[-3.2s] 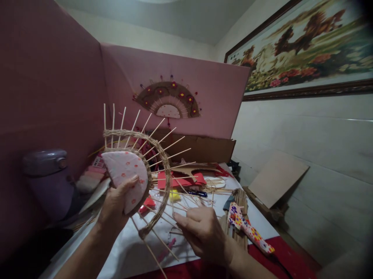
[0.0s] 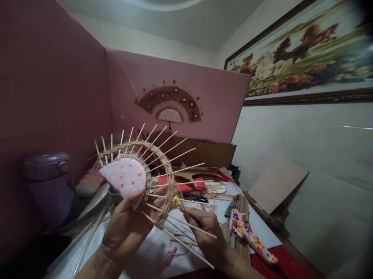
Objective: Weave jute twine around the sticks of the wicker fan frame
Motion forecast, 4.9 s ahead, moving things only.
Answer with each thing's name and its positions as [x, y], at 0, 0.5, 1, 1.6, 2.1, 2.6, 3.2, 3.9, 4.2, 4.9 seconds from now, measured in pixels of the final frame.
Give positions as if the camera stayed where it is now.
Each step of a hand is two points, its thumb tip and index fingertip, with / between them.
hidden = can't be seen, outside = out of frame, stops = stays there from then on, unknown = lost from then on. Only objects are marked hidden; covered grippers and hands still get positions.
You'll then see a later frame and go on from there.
wicker fan frame with pink dotted center: [139, 169] [138, 167] [142, 168] [126, 162] [130, 158] [138, 165] [121, 158] [126, 161] [123, 161] [138, 169]
jute twine strand: [181, 200] [179, 207] [179, 213] [183, 206] [191, 204] [186, 204] [179, 219] [175, 216] [172, 215] [177, 228]
left hand: [147, 191]/[160, 183] [145, 188]/[155, 181] [147, 189]/[161, 183] [136, 182]/[148, 175] [143, 186]/[158, 183] [146, 187]/[162, 183] [146, 188]/[158, 184] [144, 184]/[164, 181] [141, 183]/[158, 177] [150, 189]/[172, 189]
right hand: [186, 218]/[177, 208] [186, 228]/[178, 230] [185, 229]/[181, 236] [197, 218]/[190, 212] [211, 209]/[207, 207] [196, 204]/[194, 211] [197, 242]/[190, 239] [194, 238]/[181, 234] [190, 230]/[176, 226] [183, 251]/[165, 243]

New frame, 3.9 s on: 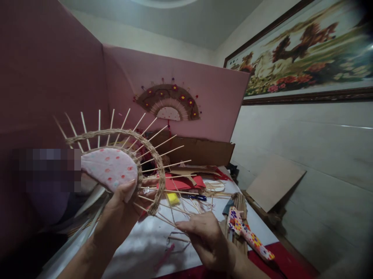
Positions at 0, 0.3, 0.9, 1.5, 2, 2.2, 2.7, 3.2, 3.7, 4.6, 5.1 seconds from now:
wicker fan frame with pink dotted center: [122, 158] [119, 158] [135, 167] [137, 169] [125, 170] [127, 167] [127, 167] [125, 168] [114, 164] [134, 173] [141, 177]
jute twine strand: [172, 214] [170, 213] [174, 226] [174, 222] [170, 216] [169, 219] [175, 225] [182, 218] [185, 205] [189, 205] [196, 206]
left hand: [141, 181]/[161, 178] [138, 181]/[155, 174] [147, 187]/[169, 187] [151, 186]/[168, 185] [160, 192]/[169, 189] [163, 193]/[172, 195] [169, 195]/[175, 197] [172, 199]/[175, 197] [163, 194]/[168, 191] [174, 204]/[184, 205] [185, 213]/[198, 217]
right hand: [191, 236]/[177, 231] [187, 227]/[173, 224] [180, 248]/[161, 240] [181, 237]/[166, 228] [183, 233]/[176, 243] [179, 240]/[170, 245] [183, 245]/[176, 240] [191, 231]/[184, 227] [198, 206]/[196, 208] [189, 201]/[191, 207] [190, 201]/[190, 205]

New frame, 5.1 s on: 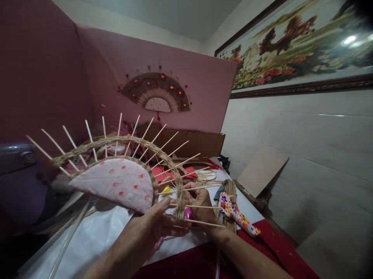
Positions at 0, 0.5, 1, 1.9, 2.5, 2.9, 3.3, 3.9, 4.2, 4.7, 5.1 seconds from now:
wicker fan frame with pink dotted center: [125, 167] [126, 165] [125, 166] [131, 167] [131, 168] [126, 166] [120, 164] [128, 162] [124, 167] [142, 174] [146, 173]
jute twine strand: [186, 193] [184, 192] [185, 191] [185, 190] [184, 187] [185, 187] [187, 186] [188, 187] [182, 185] [183, 192] [185, 195]
left hand: [174, 199]/[187, 202] [172, 198]/[183, 199] [169, 199]/[178, 200] [170, 200]/[177, 191] [171, 199]/[178, 191] [165, 197]/[171, 192] [159, 194]/[164, 188] [163, 199]/[170, 193] [153, 193]/[158, 186] [165, 205]/[176, 196] [169, 207]/[181, 200]
right hand: [180, 189]/[180, 193] [182, 189]/[182, 194] [183, 187]/[183, 192] [187, 182]/[188, 189] [187, 182]/[188, 190] [192, 180]/[191, 184] [201, 179]/[199, 181] [203, 178]/[203, 177] [200, 180]/[199, 181] [183, 187]/[182, 190] [183, 188]/[182, 192]

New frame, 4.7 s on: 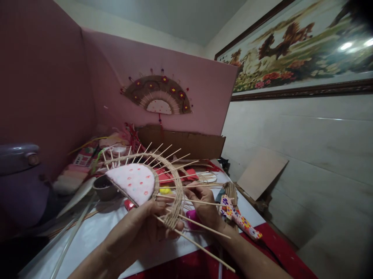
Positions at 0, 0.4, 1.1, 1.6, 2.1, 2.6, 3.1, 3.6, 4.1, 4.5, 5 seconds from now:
wicker fan frame with pink dotted center: [146, 175] [149, 174] [136, 165] [105, 156] [104, 154] [123, 158] [135, 161] [141, 161] [156, 172] [161, 174] [161, 174]
jute twine strand: [185, 194] [187, 197] [180, 196] [179, 189] [179, 195] [179, 203] [180, 193] [192, 185] [195, 185] stops
left hand: [169, 207]/[179, 198] [172, 209]/[184, 202] [165, 203]/[176, 185] [149, 189]/[157, 166] [152, 189]/[162, 172] [158, 196]/[170, 178] [157, 201]/[168, 191] [156, 203]/[169, 196] [159, 217]/[178, 214] [161, 222]/[180, 212] [163, 220]/[174, 205]
right hand: [185, 189]/[185, 192] [185, 190]/[184, 193] [179, 196]/[179, 203] [187, 190]/[190, 197] unknown

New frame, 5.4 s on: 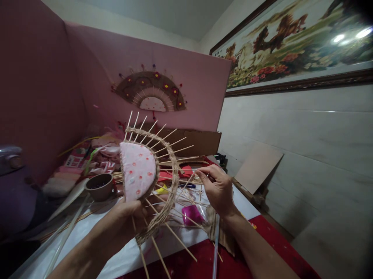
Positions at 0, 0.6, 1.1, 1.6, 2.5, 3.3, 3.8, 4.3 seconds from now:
wicker fan frame with pink dotted center: [150, 168] [139, 165] [145, 167] [155, 172] [150, 168] [155, 172] [158, 174] [148, 168]
jute twine strand: [188, 181] [181, 185] [179, 190] [188, 189] [185, 190] [187, 180] [192, 177] [187, 178]
left hand: [148, 216]/[166, 194] [140, 207]/[154, 190] [140, 215]/[161, 192] [148, 226]/[168, 200] [135, 227]/[163, 188] unknown
right hand: [199, 172]/[197, 173] [190, 180]/[192, 183] [181, 187]/[183, 191] [180, 187]/[182, 189] [179, 188]/[181, 192] [202, 170]/[202, 172] [199, 173]/[199, 173] [197, 169]/[198, 173]

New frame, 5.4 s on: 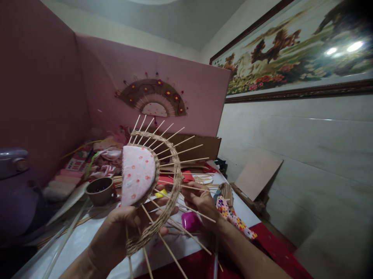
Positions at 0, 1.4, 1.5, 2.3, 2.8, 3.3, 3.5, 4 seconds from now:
wicker fan frame with pink dotted center: [152, 172] [156, 175] [156, 176] [159, 182] [159, 190] [156, 196] [153, 199] [155, 206]
left hand: [141, 227]/[161, 196] [144, 224]/[163, 201] [144, 223]/[163, 201] [154, 225]/[171, 203] [142, 187]/[150, 178] [153, 201]/[155, 185] [163, 208]/[162, 188] [161, 217]/[166, 189]
right hand: [182, 191]/[181, 192] [181, 195]/[181, 201] [184, 196]/[183, 204] [183, 192]/[174, 198] [186, 189]/[179, 198] [182, 197]/[178, 209] [177, 206]/[178, 223] [172, 218]/[186, 232]

